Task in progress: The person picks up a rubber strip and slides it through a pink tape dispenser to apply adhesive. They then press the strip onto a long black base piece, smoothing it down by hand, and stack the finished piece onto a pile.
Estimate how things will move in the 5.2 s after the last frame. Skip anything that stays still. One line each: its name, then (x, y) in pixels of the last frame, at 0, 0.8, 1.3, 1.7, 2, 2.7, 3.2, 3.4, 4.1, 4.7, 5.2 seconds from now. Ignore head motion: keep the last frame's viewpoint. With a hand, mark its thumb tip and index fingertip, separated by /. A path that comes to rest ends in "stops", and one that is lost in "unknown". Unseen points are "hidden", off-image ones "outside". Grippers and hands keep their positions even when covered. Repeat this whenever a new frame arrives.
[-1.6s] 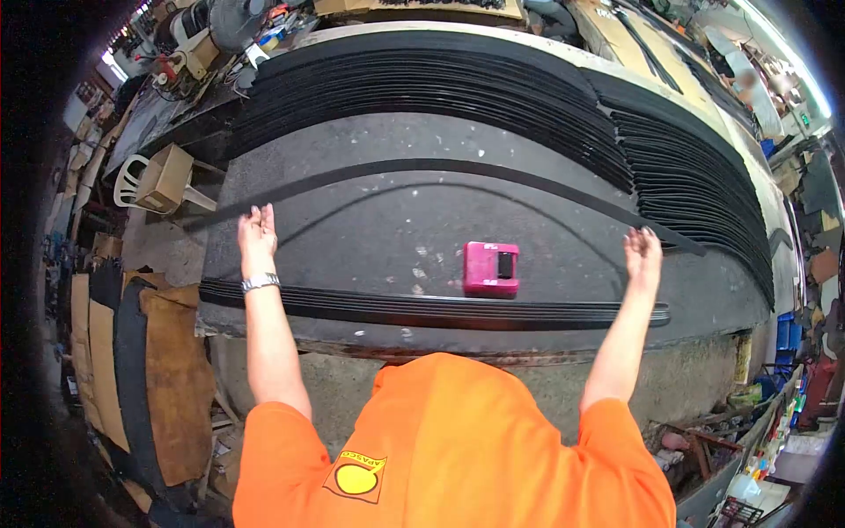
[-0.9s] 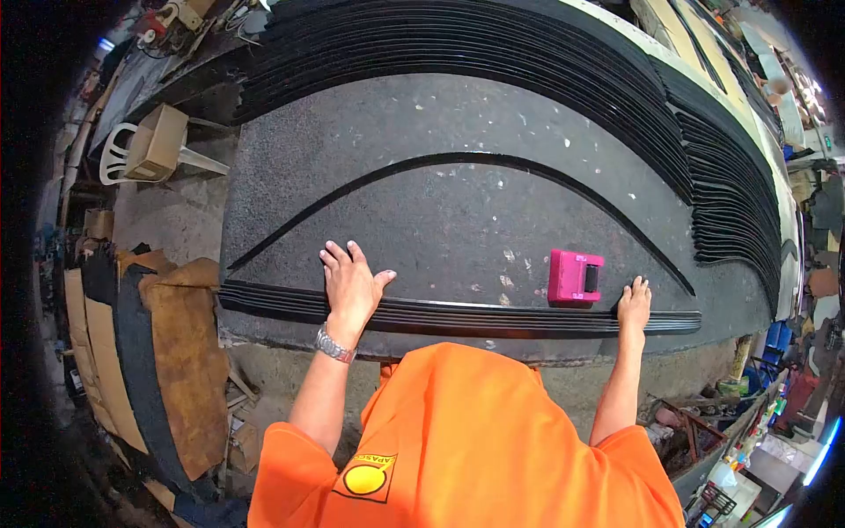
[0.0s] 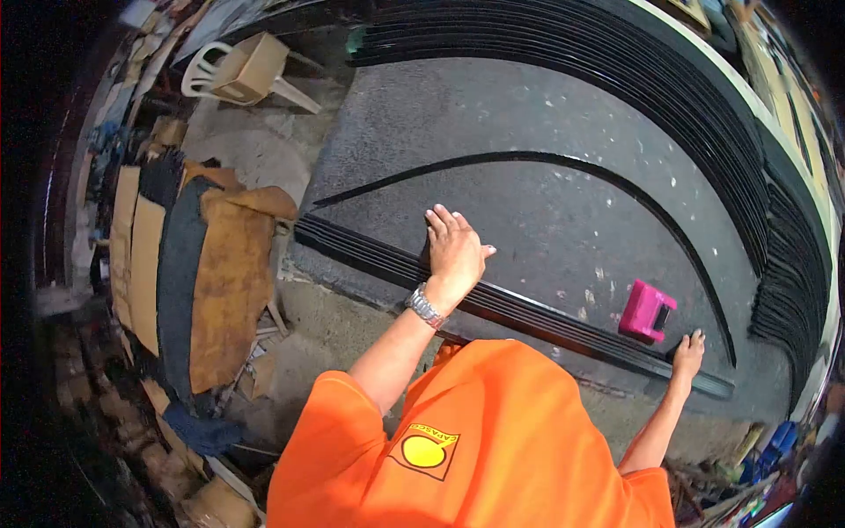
black rubber strip: (561, 160) (624, 199) (609, 175) (623, 128) (624, 129) (607, 115) (607, 115) (607, 115) (607, 115) hidden hidden
left hand: (486, 247)/(449, 216) (434, 169)/(436, 143) (441, 115)/(443, 107) (461, 73)/(464, 62) (451, 71)/(463, 55) (462, 95)/(456, 68) (461, 122)/(453, 107) (465, 124)/(455, 106) (456, 131)/(444, 110) (458, 137)/(450, 117) (448, 183)/(440, 156)
right hand: (685, 336)/(697, 331) (723, 333)/(732, 317) (735, 299)/(736, 292) (745, 252)/(745, 244) (746, 259)/(748, 249) (729, 257)/(738, 257) (741, 266)/(747, 272) (739, 264)/(746, 267) (613, 238)/(622, 224) (513, 254)/(531, 242) (534, 394)/(549, 386)

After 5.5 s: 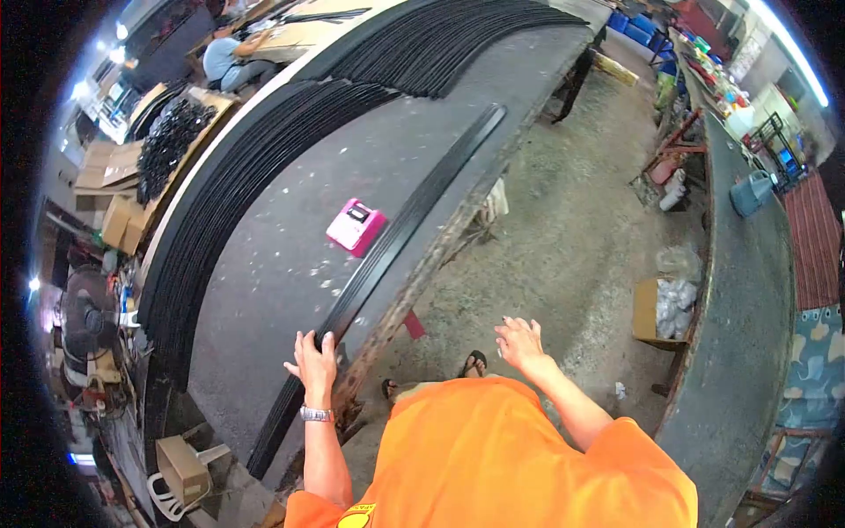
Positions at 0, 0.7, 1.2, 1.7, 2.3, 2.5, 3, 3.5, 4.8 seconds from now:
bundle of straight black strips: (379, 260) (379, 260) (403, 253) (413, 222) (410, 227) (410, 217) (391, 235) (385, 249) (379, 224)
left hand: (328, 337)/(307, 334) (445, 207)/(429, 180) (455, 177)/(446, 159) (454, 176)/(443, 160) (459, 171)/(434, 158) (460, 168)/(433, 154) (383, 285)/(345, 270) (349, 330)/(323, 326) (366, 247)/(321, 217)
right hand: (499, 343)/(497, 330) (544, 293)/(546, 279) (533, 156)/(540, 127) (504, 114)/(494, 93) (490, 126)/(476, 102) (471, 150)/(455, 128) (468, 160)/(452, 138) (455, 178)/(442, 154) (435, 191)/(424, 169)

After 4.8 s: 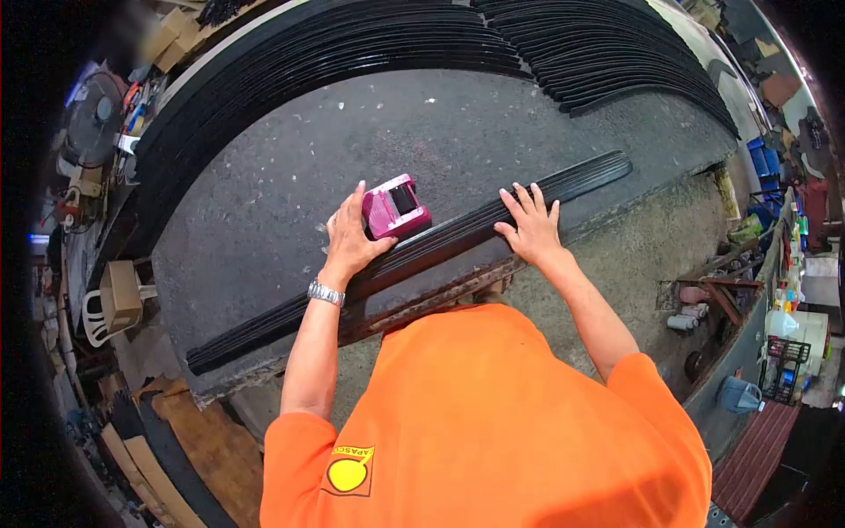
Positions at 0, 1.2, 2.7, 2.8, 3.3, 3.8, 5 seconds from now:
left hand: (391, 243)/(360, 183) (392, 285)/(364, 270) unknown

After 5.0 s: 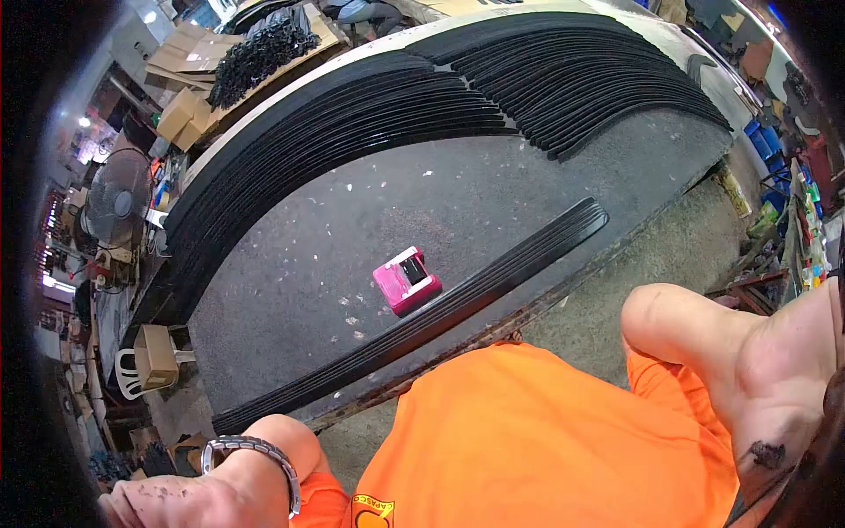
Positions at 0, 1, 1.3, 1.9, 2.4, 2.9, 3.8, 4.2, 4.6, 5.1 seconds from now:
black rubber strip: hidden hidden hidden hidden hidden hidden (432, 334) (416, 165) (446, 129) (409, 151)
bundle of straight black strips: (425, 323) (425, 323) (425, 323) (445, 311) (439, 315) (433, 320) (406, 335) stops

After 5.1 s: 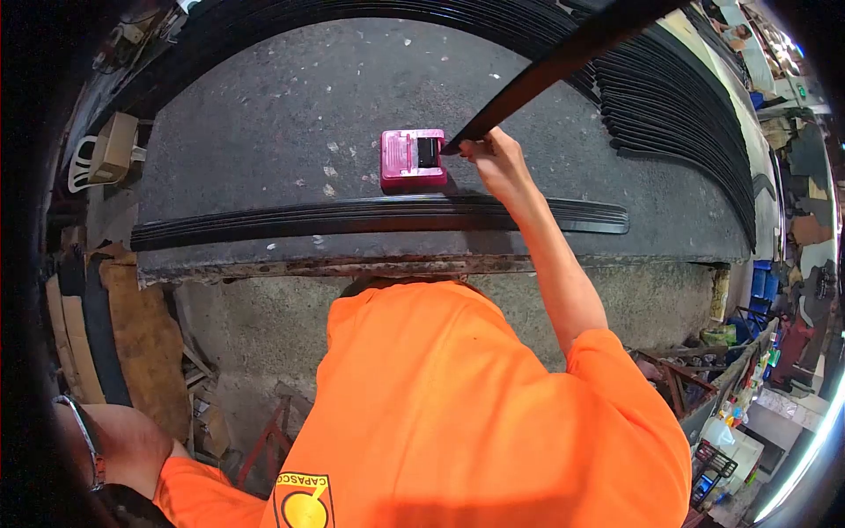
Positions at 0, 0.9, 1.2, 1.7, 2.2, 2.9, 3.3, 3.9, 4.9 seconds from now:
black rubber strip: (627, 20) (261, 110) (289, 206) (237, 187) (241, 186) (250, 179) (323, 164) (473, 152) hidden
right hand: (463, 143)/(461, 137) (607, 204)/(607, 196) (547, 235)/(549, 225) (379, 189)/(372, 175) (384, 171)/(383, 159) (372, 168)/(370, 164) (464, 162)/(461, 156) (631, 211)/(635, 209) unknown

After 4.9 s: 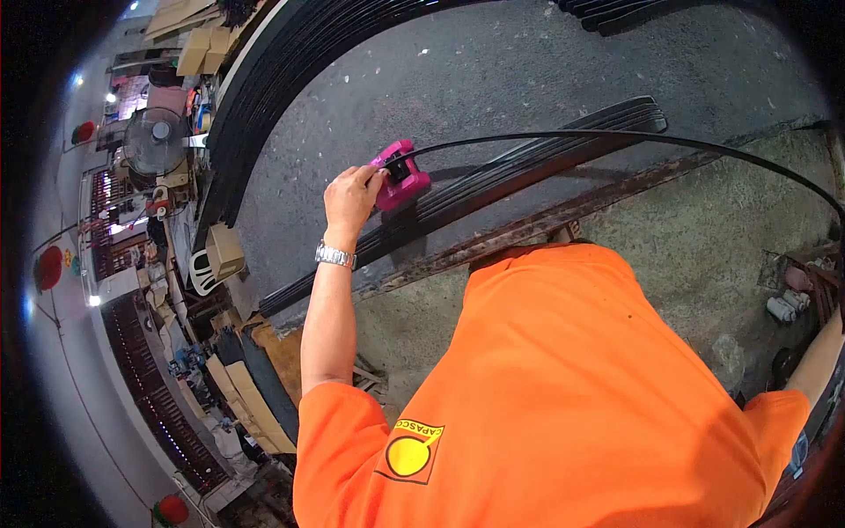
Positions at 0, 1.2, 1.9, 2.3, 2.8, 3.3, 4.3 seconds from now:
black rubber strip: hidden (609, 32) (591, 92) (492, 93) (293, 189) (264, 255) (350, 200)

